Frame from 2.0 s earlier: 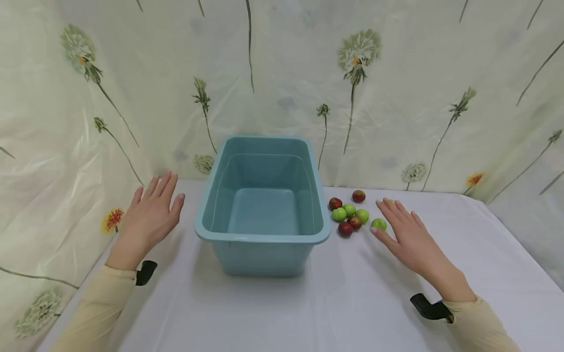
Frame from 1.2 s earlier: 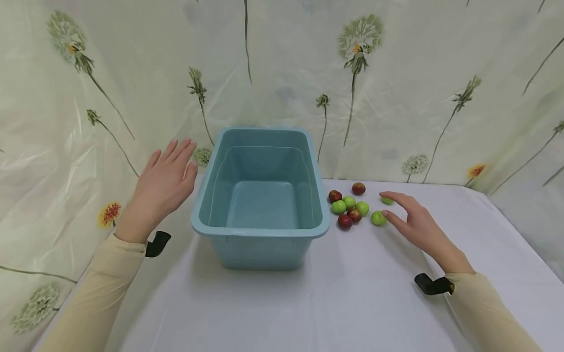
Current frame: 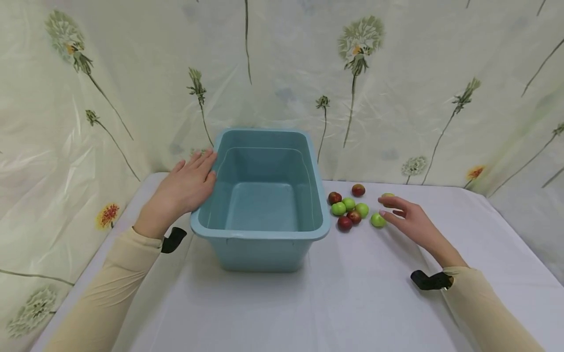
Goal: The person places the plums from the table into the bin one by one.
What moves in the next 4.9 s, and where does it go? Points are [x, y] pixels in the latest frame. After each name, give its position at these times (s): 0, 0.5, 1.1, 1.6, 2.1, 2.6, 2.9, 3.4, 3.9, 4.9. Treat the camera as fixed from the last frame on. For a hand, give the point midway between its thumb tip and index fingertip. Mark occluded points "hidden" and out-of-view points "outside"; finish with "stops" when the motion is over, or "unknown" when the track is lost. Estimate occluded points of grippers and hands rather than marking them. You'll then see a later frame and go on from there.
green plum: [378, 220] [378, 220] [378, 221] [375, 218] [370, 214] [365, 207] [362, 203] [356, 192] [351, 181] [341, 157]
right hand: [386, 205] [383, 213] [383, 218] [381, 214] [376, 212] [372, 204] [369, 200] [364, 189] [359, 179] [350, 157]

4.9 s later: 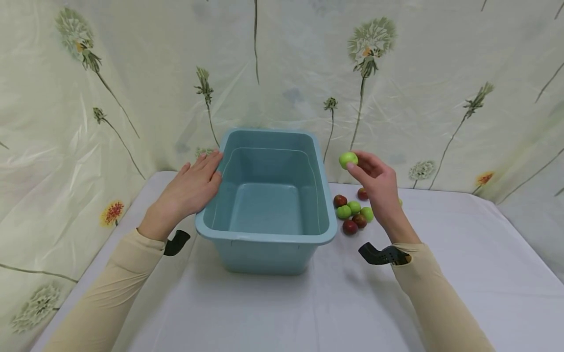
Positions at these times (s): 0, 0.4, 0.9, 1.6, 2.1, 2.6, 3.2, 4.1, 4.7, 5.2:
green plum: [348, 160] [341, 151] [323, 145] [289, 151] [276, 161] [270, 170] [261, 202] stops
right hand: [357, 160] [351, 151] [333, 144] [301, 151] [287, 164] [281, 170] [286, 164] [328, 159] [350, 164] [370, 166]

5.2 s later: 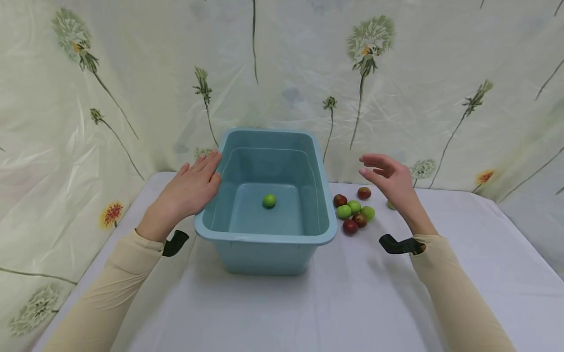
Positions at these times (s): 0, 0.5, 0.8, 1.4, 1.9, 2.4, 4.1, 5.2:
green plum: [392, 203] [392, 203] [392, 203] [392, 203] [395, 203] [396, 203] [389, 193] [374, 181]
right hand: [370, 165] [382, 167] [390, 171] [398, 183] [398, 197] [400, 201] [394, 190] [379, 179]

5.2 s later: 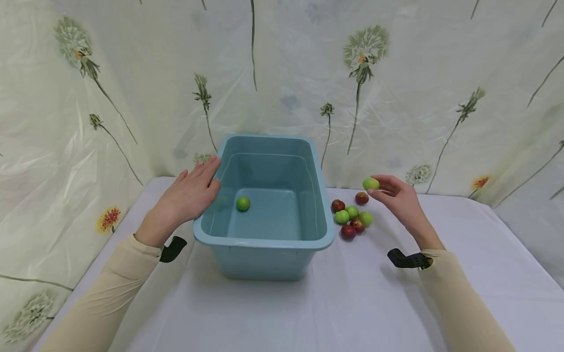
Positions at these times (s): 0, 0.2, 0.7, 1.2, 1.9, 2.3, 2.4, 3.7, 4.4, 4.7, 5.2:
green plum: [371, 185] [368, 184] [357, 177] [349, 170] [329, 155] [319, 151] [317, 150] [275, 163] [250, 222] stops
right hand: [377, 183] [374, 183] [365, 177] [356, 171] [338, 158] [330, 154] [327, 153] [284, 167] [288, 165] [296, 165] [322, 161]

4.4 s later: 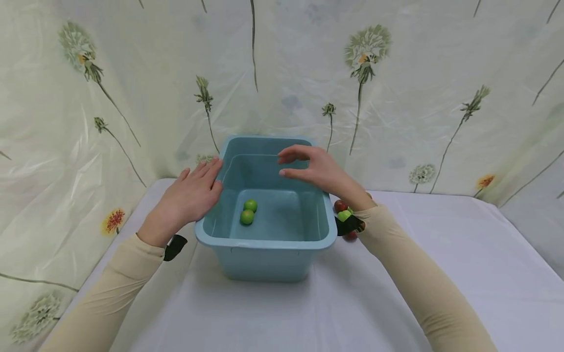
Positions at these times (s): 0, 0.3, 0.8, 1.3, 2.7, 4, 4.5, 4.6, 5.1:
red plum: [363, 199] [363, 199] [363, 199] [363, 199] [363, 199] [364, 198] [364, 191] [363, 189] [357, 174]
right hand: [290, 166] [298, 166] [323, 162] [344, 163] [372, 180] [371, 196] [369, 190] [369, 188] [363, 173]

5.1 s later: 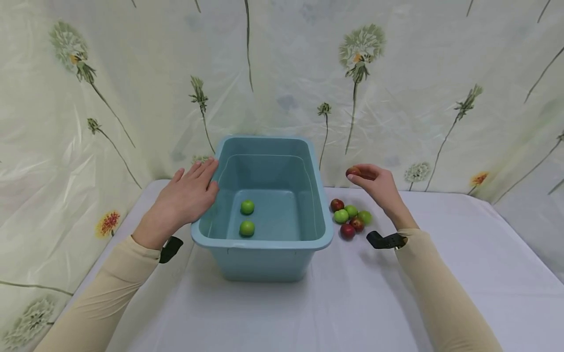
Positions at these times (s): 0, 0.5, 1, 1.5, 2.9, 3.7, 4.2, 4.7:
red plum: [352, 173] [345, 161] [335, 150] [315, 149] [275, 169] [269, 215] stops
right hand: [358, 172] [352, 160] [343, 150] [324, 149] [283, 171] [282, 169] [293, 166] [316, 163]

